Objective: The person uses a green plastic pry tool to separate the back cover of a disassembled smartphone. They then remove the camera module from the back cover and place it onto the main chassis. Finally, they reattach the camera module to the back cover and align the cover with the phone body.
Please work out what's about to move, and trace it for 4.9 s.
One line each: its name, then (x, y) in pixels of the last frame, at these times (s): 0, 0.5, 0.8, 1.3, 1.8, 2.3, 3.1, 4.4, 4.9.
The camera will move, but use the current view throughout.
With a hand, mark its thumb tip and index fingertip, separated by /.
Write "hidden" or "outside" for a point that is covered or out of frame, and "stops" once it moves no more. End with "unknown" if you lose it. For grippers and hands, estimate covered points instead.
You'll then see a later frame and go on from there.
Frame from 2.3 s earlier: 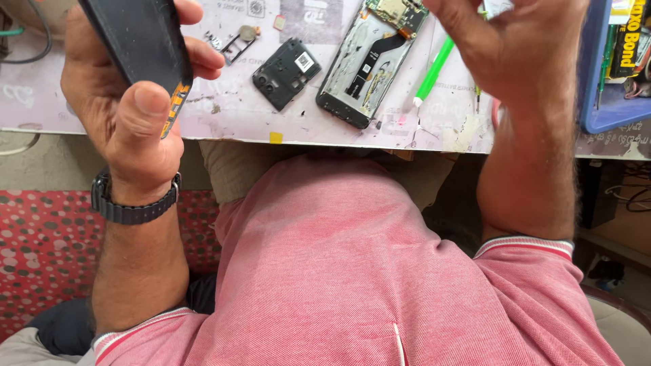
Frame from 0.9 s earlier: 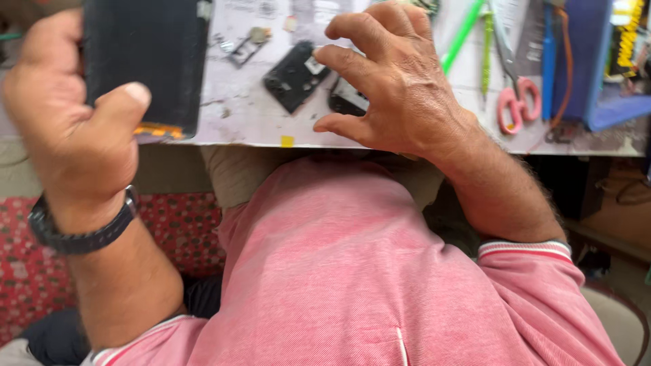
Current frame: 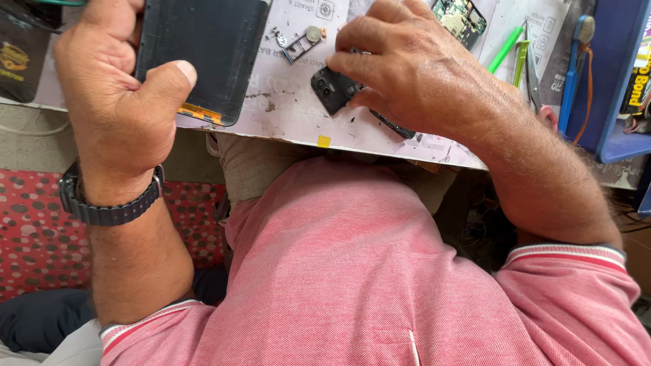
dark phone back cover: (201, 41) (204, 46) (197, 36) (337, 30) (445, 29) (429, 34) (423, 44) (418, 53) (422, 56)
black camera module plate with QR label: (338, 86) (337, 88) (346, 71) stops
left hand: (176, 62)/(177, 24) (183, 64)/(182, 6) (175, 56)/(166, 6) (295, 76)/(297, 58) (409, 68)/(435, 45) (420, 82)/(441, 51) (402, 123)/(400, 46) (390, 130)/(393, 72) (388, 132)/(390, 79)
right hand: (356, 109)/(329, 64) (353, 105)/(326, 65) (411, 52)/(409, 18) (444, 99)/(469, 74) (471, 81)/(497, 63) (455, 70)/(481, 54) unknown

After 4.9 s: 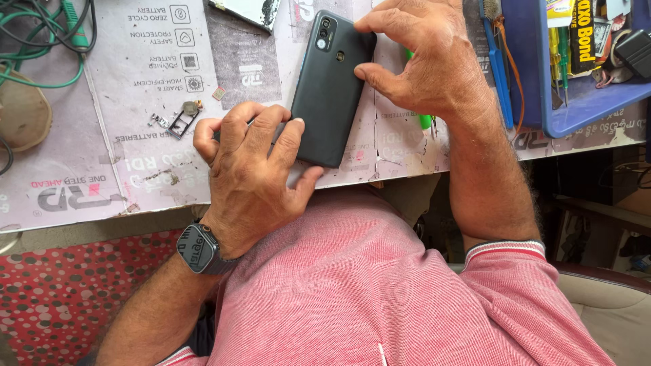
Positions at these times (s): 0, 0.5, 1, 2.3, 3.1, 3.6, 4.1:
dark phone back cover: (331, 89) (333, 88) (328, 88) (196, 138) (111, 196) (109, 187) (90, 183)
black camera module plate with QR label: (229, 146) (229, 146) (229, 146) hidden (235, 161) (238, 160) hidden
left hand: (318, 170)/(299, 123) (362, 147)/(307, 72) (361, 149)/(303, 80) (222, 161)/(198, 143) (86, 210)/(114, 181) (84, 213)/(109, 157) (61, 225)/(98, 137)
right hand: (366, 72)/(368, 34) (379, 31)/(391, 8) (390, 24)/(393, 18) (402, 41)/(418, 30) (288, 146)/(242, 130) (281, 150)/(253, 131) unknown

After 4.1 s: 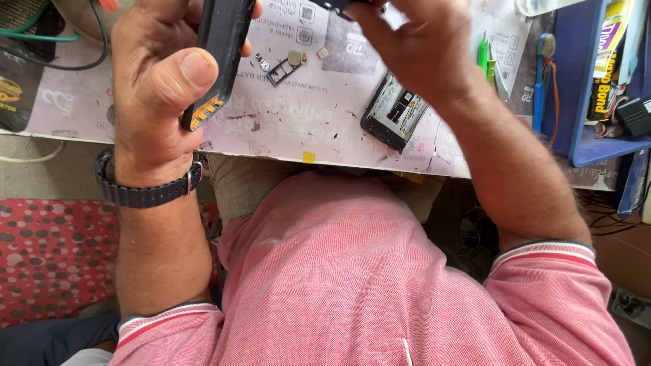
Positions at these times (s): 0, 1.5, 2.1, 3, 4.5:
dark phone back cover: (222, 46) (233, 37) (247, 42) (237, 48) (237, 48)
black camera module plate with QR label: hidden (336, 22) (386, 21) (350, 77) (432, 40)
left hand: (200, 68)/(234, 7) (218, 74)/outside (243, 110)/(203, 42) (315, 78)/(321, 71) (339, 100)/(335, 64)

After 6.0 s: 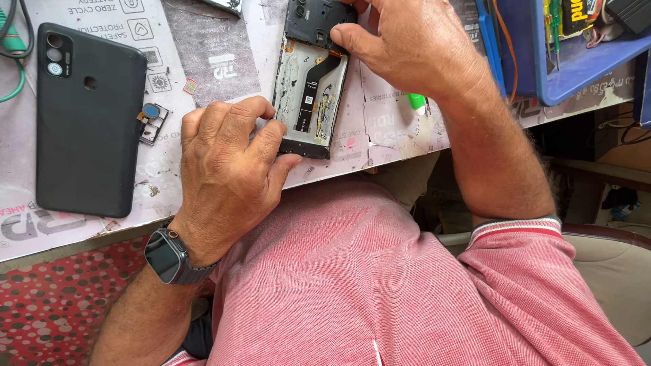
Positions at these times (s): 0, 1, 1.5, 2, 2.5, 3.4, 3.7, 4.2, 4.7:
black camera module plate with QR label: (318, 22) (323, 20) (318, 18) (314, 19) (316, 16) (311, 24) (306, 32) (305, 27) (316, 44)
open smartphone chassis: (313, 79) (313, 84) (311, 77) (310, 77) (312, 76) (307, 72) (310, 82) (313, 86) (319, 106)
left hand: (295, 162)/(283, 129) (294, 39)/outside (294, 31)/(295, 5) (293, 34)/(292, 4) (293, 33)/outside (291, 32)/(288, 8) (299, 44)/(296, 15) (296, 32)/(295, 11) (306, 19)/(308, 15)
right hand: (338, 34)/(350, 10) (346, 39)/outside (334, 53)/outside (333, 52)/outside (337, 44)/outside (344, 33)/(329, 1) (339, 33)/(333, 7) (340, 52)/outside (338, 59)/(338, 3)

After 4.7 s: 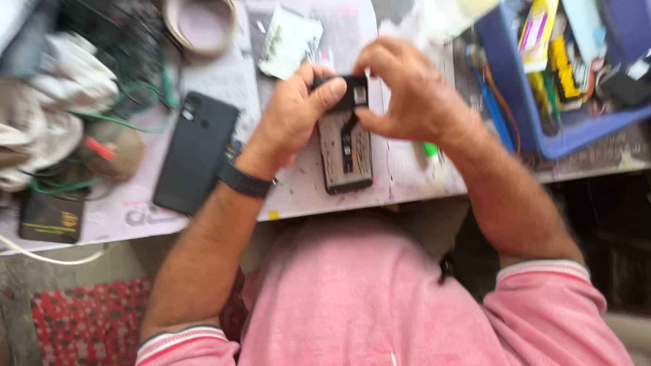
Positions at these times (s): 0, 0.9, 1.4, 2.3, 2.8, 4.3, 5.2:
black camera module plate with QR label: (344, 93) (237, 134) (185, 154) (185, 154) (185, 154) hidden (349, 81)
open smartphone chassis: (345, 137) (354, 87) (343, 125) (339, 129) (339, 131) (349, 115) (349, 122)
left hand: (339, 79)/(341, 77) (347, 75)/(351, 64) (339, 104)/(343, 81) (347, 105)/(332, 68) (342, 107)/(330, 74) (314, 54)/(343, 64) (339, 90)/(348, 65)
right hand: (361, 106)/(361, 69) (217, 159)/(201, 120) unknown

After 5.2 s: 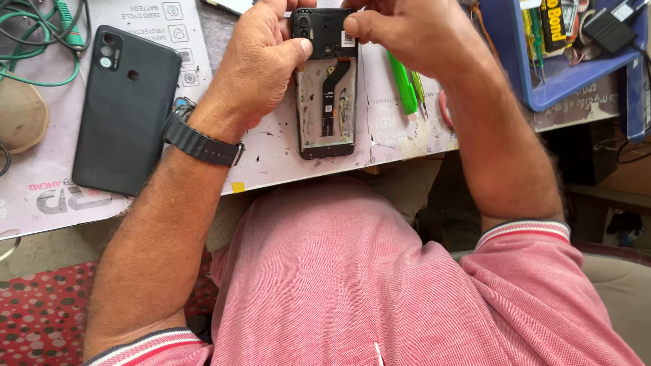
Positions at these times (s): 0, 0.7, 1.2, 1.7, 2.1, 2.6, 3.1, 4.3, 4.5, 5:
dark phone back cover: (125, 112) (132, 93) (131, 92) (326, 64) (325, 60) (343, 73) (340, 77) (312, 77) (244, 109) (117, 174)
open smartphone chassis: (325, 86) (327, 79) hidden hidden hidden hidden hidden (288, 127) stops
small round fingerprint sensor: (181, 103) (181, 103) (181, 103) (181, 103) (181, 103) (181, 103) (181, 103) (181, 103) (189, 100) (206, 93)
left hand: (311, 45)/(321, 11) (159, 134)/(88, 99) (140, 155)/(80, 116) (349, 110)/(296, 43) (356, 111)/(307, 44) (361, 151)/(326, 70) (340, 155)/(323, 95) (312, 141)/(252, 89) (243, 136)/(179, 93) (56, 182)/(101, 105)
right hand: (346, 26)/(345, 16) (356, 15)/(366, 14) unknown

